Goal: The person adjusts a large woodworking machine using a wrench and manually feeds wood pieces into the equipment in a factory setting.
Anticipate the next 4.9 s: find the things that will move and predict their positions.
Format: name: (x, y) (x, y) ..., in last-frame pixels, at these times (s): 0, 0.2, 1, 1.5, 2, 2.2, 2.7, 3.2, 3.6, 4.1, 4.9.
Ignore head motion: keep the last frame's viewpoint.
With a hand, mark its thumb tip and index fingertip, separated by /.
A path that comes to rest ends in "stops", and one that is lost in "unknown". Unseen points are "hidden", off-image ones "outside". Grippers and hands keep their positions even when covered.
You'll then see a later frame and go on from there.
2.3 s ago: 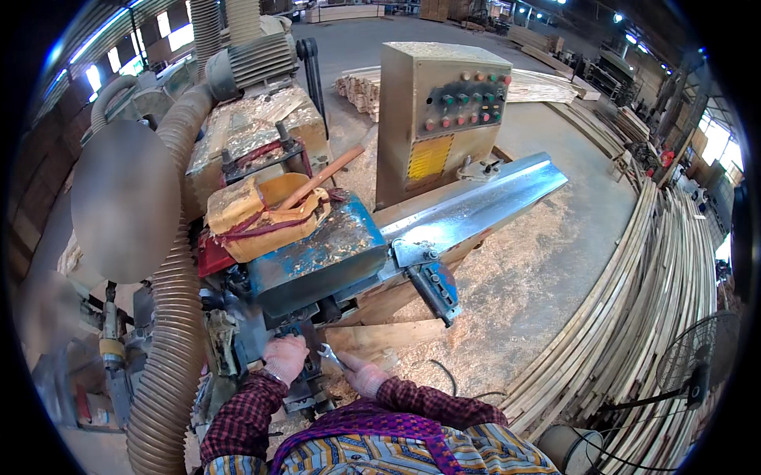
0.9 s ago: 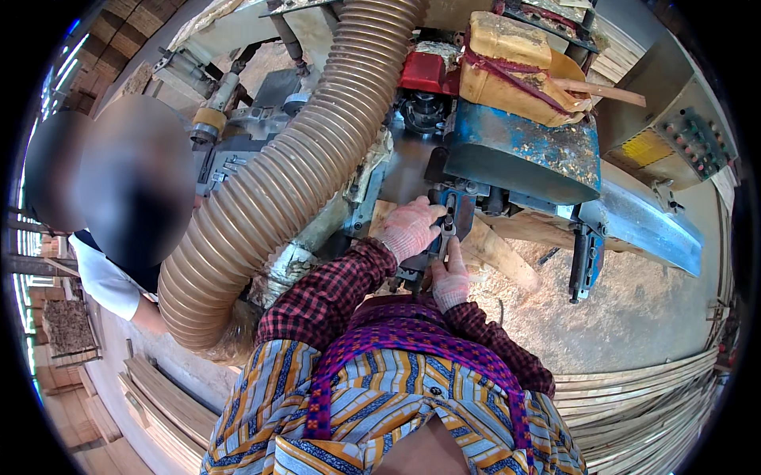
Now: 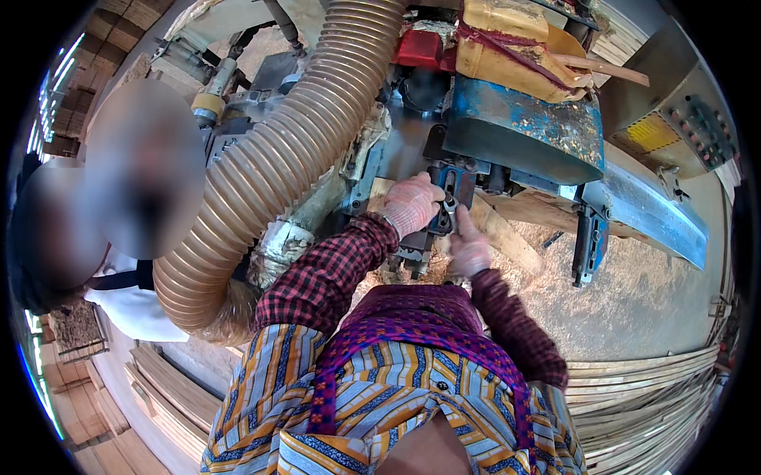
silver open-end wrench: (453, 217) (504, 192) (491, 245) (487, 246) (486, 247) (481, 241) (468, 240) (478, 231) (479, 229) (471, 217) (467, 221)
left hand: (435, 206)/(439, 197) (439, 203)/(442, 197) (456, 194)/(452, 188) (453, 205)/(448, 196) (372, 253)/(359, 233) (366, 249)/(355, 231) (342, 194)/(335, 184) (349, 186)/(343, 177) (368, 191)/(357, 175) (379, 183)/(371, 164) (393, 194)/(387, 176)
right hand: (455, 232)/(462, 205) (511, 211)/(506, 189) (492, 262)/(493, 243) (489, 263)/(489, 244) (488, 264)/(487, 245) (484, 257)/(482, 239) (472, 248)/(466, 239) (476, 246)/(473, 239) (467, 249)/(465, 231) (462, 238)/(461, 231) (459, 240)/(459, 230)

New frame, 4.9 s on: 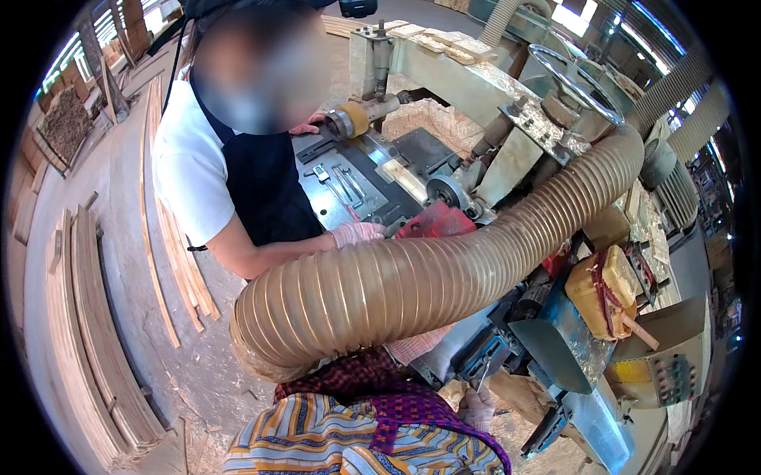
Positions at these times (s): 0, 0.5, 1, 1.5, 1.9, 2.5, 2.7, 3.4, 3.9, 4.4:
short wooden block: (407, 180) (407, 180) (407, 180) (407, 180) (407, 180) (407, 180) (407, 180) (404, 155) (476, 314) (479, 276)
left hand: (452, 331)/(454, 312) (453, 330)/(452, 311) (452, 331)/(451, 317) (441, 329)/(446, 322) (447, 337)/(452, 330) (478, 365)/(485, 347) (496, 303)/(501, 272) (448, 192)/(457, 173) (563, 373)/(590, 338) (510, 304)/(505, 288)
right hand: (470, 389)/(471, 380) (470, 387)/(472, 379) (470, 388)/(470, 381) (457, 380)/(456, 376) (465, 385)/(462, 384) (468, 387)/(468, 380) (467, 386)/(465, 379) (461, 383)/(460, 374) (467, 390)/(465, 383) (481, 402)/(479, 393)

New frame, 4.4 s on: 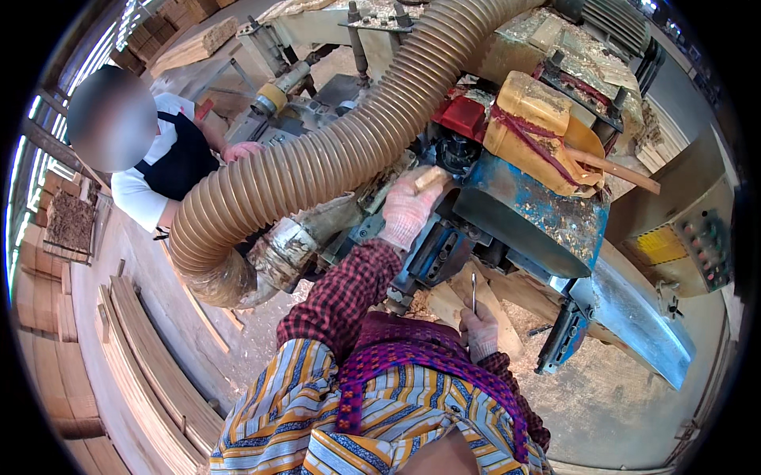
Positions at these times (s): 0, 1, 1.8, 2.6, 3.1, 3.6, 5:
silver open-end wrench: (473, 296) (480, 294) (436, 292) (429, 283) stops
short wooden block: (430, 179) hidden (458, 173) (455, 172) (442, 161) stops
left hand: (438, 188)/(430, 174) (461, 187)/(460, 178) (470, 184)/(462, 183) (465, 186)/(457, 188) (464, 182)/(462, 185) (460, 183)/(459, 184) (412, 269)/(420, 242)
right hand: (463, 310)/(464, 301) (465, 304)/(472, 300) (431, 304)/(443, 281) (425, 293)/(437, 273) stops

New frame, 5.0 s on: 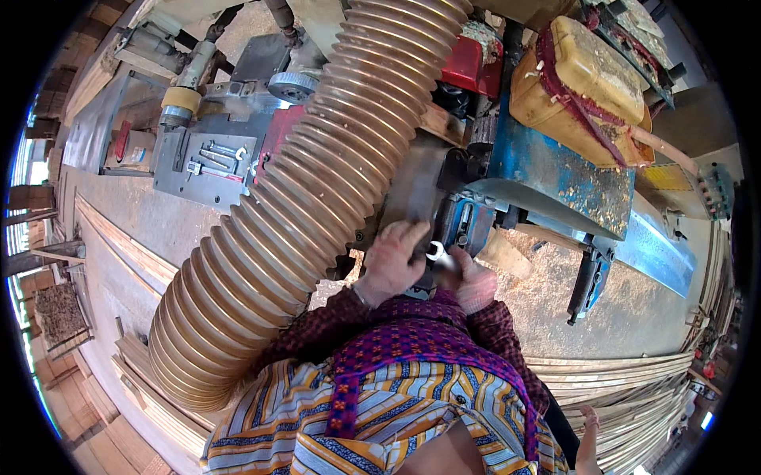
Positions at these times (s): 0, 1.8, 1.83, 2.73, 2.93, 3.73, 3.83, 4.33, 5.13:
silver open-end wrench: (444, 258) (450, 234) (451, 232) (436, 228) (433, 230) (466, 221) (462, 218) (484, 226) (481, 236)
left hand: (425, 255)/(425, 222) (446, 267)/(424, 219) (449, 269)/(426, 220) (443, 265)/(430, 214) (443, 268)/(427, 217) (470, 247)/(456, 195) (468, 243)/(452, 189) (465, 270)/(449, 212) (453, 273)/(435, 212)
right hand: (445, 271)/(452, 248) (461, 243)/(472, 229) (458, 241)/(472, 228) (450, 241)/(451, 228) (449, 237)/(451, 226) (460, 216)/(459, 203) (457, 208)/(457, 196) (482, 237)/(485, 221) (489, 246)/(489, 238)

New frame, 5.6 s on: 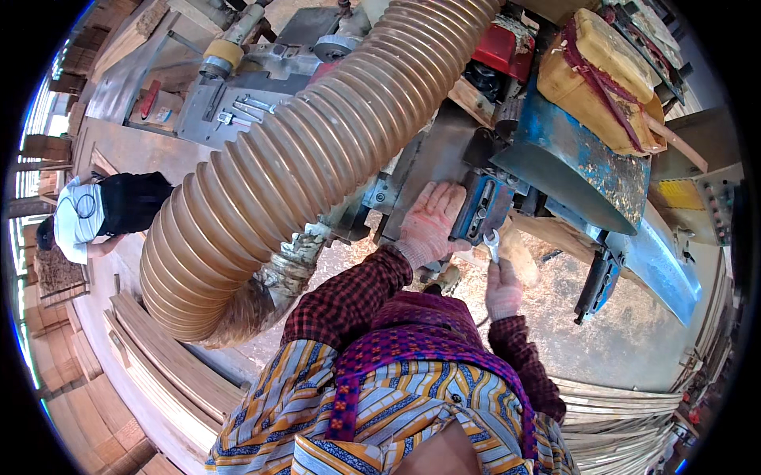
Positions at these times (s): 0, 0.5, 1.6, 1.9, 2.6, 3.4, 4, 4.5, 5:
silver open-end wrench: (493, 251) (501, 219) (500, 219) (505, 219) (519, 231) (500, 218) (487, 229) (502, 219) (493, 218)
left hand: (467, 249)/(456, 186) (469, 255)/(457, 190) (470, 252)/(459, 189) (471, 250)/(468, 192) (482, 248)/(472, 188) (467, 252)/(458, 190) (466, 245)/(458, 183) (464, 248)/(454, 186) (462, 249)/(451, 186)
right hand: (493, 263)/(496, 258) (511, 227)/(517, 219) (513, 226)/(518, 219) (507, 232)/(515, 216) (521, 254)/(528, 245) (522, 226)/(518, 213) (486, 251)/(494, 246) (522, 232)/(523, 221) (507, 228)/(515, 221)

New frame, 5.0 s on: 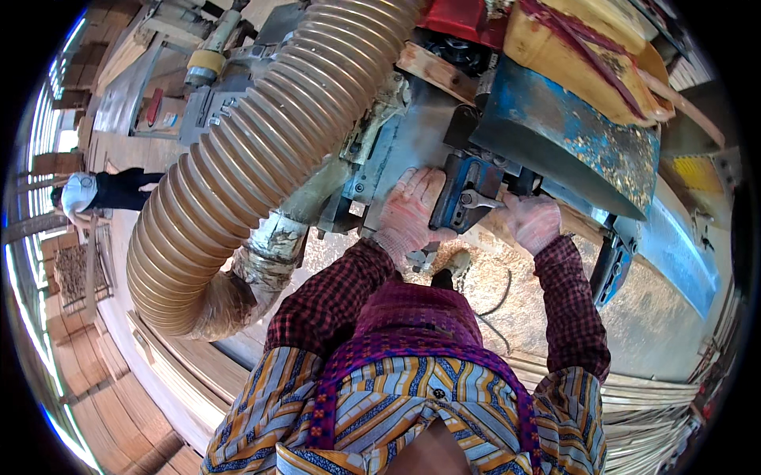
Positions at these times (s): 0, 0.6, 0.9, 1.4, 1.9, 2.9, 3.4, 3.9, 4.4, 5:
silver open-end wrench: (486, 202) (475, 210) (498, 219) (485, 202) (481, 204) (487, 205) (489, 202) (485, 199) (494, 207) (503, 294)
left hand: (453, 237)/(436, 171) (453, 228)/(437, 163) (453, 230)/(438, 166) (451, 237)/(435, 174) (452, 239)/(432, 170) (453, 236)/(433, 173) (454, 242)/(435, 176) (453, 239)/(432, 173) (455, 223)/(434, 168) (463, 80)/(451, 82)
right hand: (502, 212)/(511, 204) (473, 236)/(483, 241) (507, 237)/(516, 229) (508, 212)/(510, 201) (492, 212)/(504, 211) (502, 221)/(511, 210) (515, 213)/(514, 197) (504, 211)/(513, 201) (505, 224)/(516, 209) (504, 308)/(513, 308)

